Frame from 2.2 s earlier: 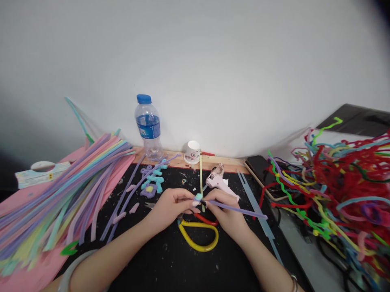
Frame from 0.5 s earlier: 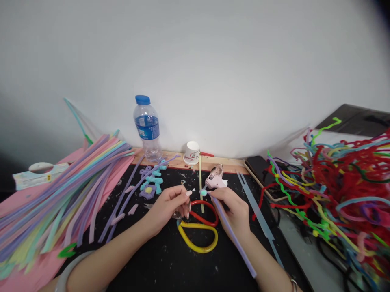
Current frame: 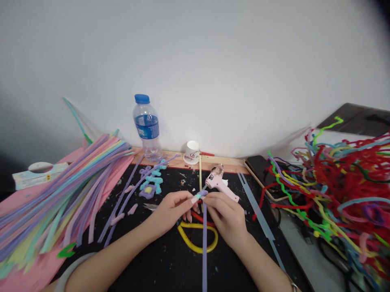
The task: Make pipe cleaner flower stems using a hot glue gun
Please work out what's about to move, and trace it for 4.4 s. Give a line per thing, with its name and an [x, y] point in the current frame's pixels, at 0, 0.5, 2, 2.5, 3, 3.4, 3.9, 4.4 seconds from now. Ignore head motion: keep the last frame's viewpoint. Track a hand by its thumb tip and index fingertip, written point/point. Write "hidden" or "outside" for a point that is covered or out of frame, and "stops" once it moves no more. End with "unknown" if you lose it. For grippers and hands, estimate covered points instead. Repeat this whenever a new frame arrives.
purple pipe cleaner with mint and purple coil: [205, 221] [194, 211] stops
left hand: [199, 198]/[197, 210] [194, 190]/[191, 201] stops
right hand: [208, 203]/[201, 204] [209, 200]/[203, 201] [215, 206]/[217, 205] [217, 206]/[216, 206] [218, 207]/[216, 205] [217, 206]/[210, 200] [207, 199]/[209, 203] [210, 196]/[212, 202]

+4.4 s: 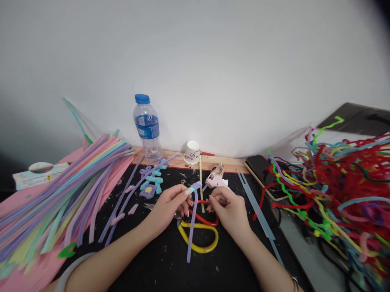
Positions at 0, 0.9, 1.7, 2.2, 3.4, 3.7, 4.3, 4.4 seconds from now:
purple pipe cleaner with mint and purple coil: [194, 212] [194, 212] [195, 212] [194, 213] [194, 212] [193, 210] [184, 205] [184, 204]
pale pink hot glue gun: [218, 181] [218, 181] [218, 181] [218, 181] [219, 183] [231, 172] [216, 193] [216, 193]
left hand: [193, 190]/[190, 201] [193, 190]/[190, 201] [193, 190]/[191, 201] [193, 189]/[190, 201] [193, 193]/[191, 202] [192, 192]/[193, 200] [188, 185]/[186, 191] [188, 185]/[186, 191]
right hand: [210, 196]/[212, 202] [210, 197]/[210, 194] [213, 194]/[215, 199] [216, 195]/[215, 195] [223, 189]/[224, 177] [231, 180]/[227, 177] [212, 202]/[208, 196] [212, 200]/[208, 197]

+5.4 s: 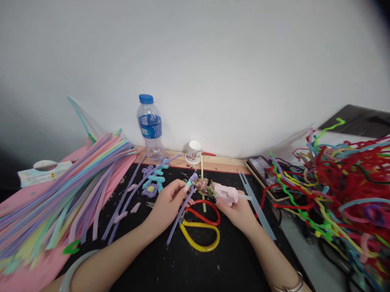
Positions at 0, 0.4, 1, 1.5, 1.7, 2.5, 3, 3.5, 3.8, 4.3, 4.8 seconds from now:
purple pipe cleaner with mint and purple coil: [185, 204] [185, 204] [185, 205] [185, 205] [183, 203] [182, 202] [183, 202] [190, 185] [191, 186] [192, 188] [189, 185]
left hand: [190, 186]/[189, 193] [190, 187]/[190, 194] [191, 189]/[191, 195] [190, 187]/[190, 193] [190, 186]/[190, 192] [190, 184]/[189, 191] [191, 187]/[190, 194] [188, 191]/[189, 197] [187, 192]/[189, 197] [188, 194]/[191, 198] [187, 190]/[187, 196]

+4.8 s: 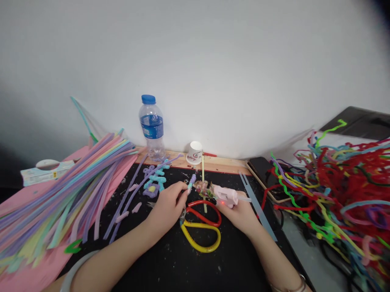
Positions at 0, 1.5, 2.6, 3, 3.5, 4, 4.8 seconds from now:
purple pipe cleaner with mint and purple coil: [190, 186] [192, 215] [219, 208] [222, 203] [212, 195] [214, 195] [221, 200]
pale pink hot glue gun: [219, 192] [226, 185] stops
left hand: [188, 191]/[188, 197] [201, 196]/[197, 205] [198, 201]/[195, 209] [200, 208]/[201, 215] [201, 213]/[204, 220] [201, 208]/[203, 214] [203, 208]/[203, 198]
right hand: [216, 200]/[215, 203] [203, 208]/[197, 210] [210, 207]/[207, 215] [213, 204]/[210, 213] [209, 202]/[211, 211] [208, 199]/[212, 204] [210, 198]/[210, 202]

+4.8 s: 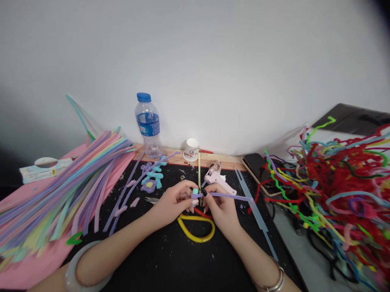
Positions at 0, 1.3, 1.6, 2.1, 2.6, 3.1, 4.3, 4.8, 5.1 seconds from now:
purple pipe cleaner with mint and purple coil: [215, 194] [219, 197] [217, 195] [214, 193] [215, 192] [215, 199] [212, 192] [212, 192] [210, 187]
left hand: [198, 202]/[198, 192] [200, 198]/[197, 198] [198, 197]/[196, 195] [198, 200]/[193, 201] [198, 197]/[195, 198] [194, 197]/[194, 192] [194, 197]/[193, 195] [195, 195]/[192, 196] [194, 193]/[190, 194]
right hand: [205, 192]/[204, 196] [208, 193]/[206, 198] [207, 192]/[206, 196] [204, 192]/[205, 198] [206, 191]/[208, 196] [206, 194]/[207, 203] [208, 192]/[204, 194] [207, 193]/[204, 195] [211, 190]/[208, 186]

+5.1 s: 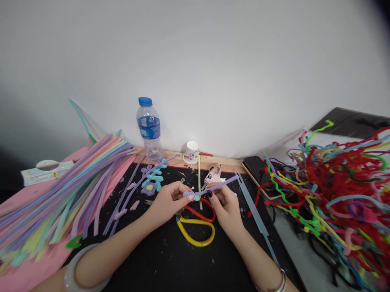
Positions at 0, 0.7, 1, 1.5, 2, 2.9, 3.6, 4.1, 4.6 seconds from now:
purple pipe cleaner with mint and purple coil: [209, 190] [191, 175] [189, 174] [190, 175] [191, 175] [188, 174] [189, 173] [210, 191] [209, 200]
pale pink hot glue gun: [216, 178] [220, 175] [221, 184] [210, 191] [210, 191] [209, 193] [219, 175] [216, 178] [216, 178]
left hand: [194, 196]/[189, 197] [184, 183]/[181, 187] [183, 181]/[179, 186] [184, 183]/[181, 187] [185, 183]/[181, 187] [183, 181]/[180, 186] [184, 181]/[181, 186] [194, 196]/[191, 201] [192, 192]/[187, 195]
right hand: [211, 193]/[208, 189] [222, 183]/[220, 177] [215, 192]/[215, 191] [209, 199]/[209, 202] [208, 198]/[209, 203] [208, 200]/[211, 206] [220, 185]/[220, 178] [211, 192]/[207, 191] [206, 199]/[203, 201]

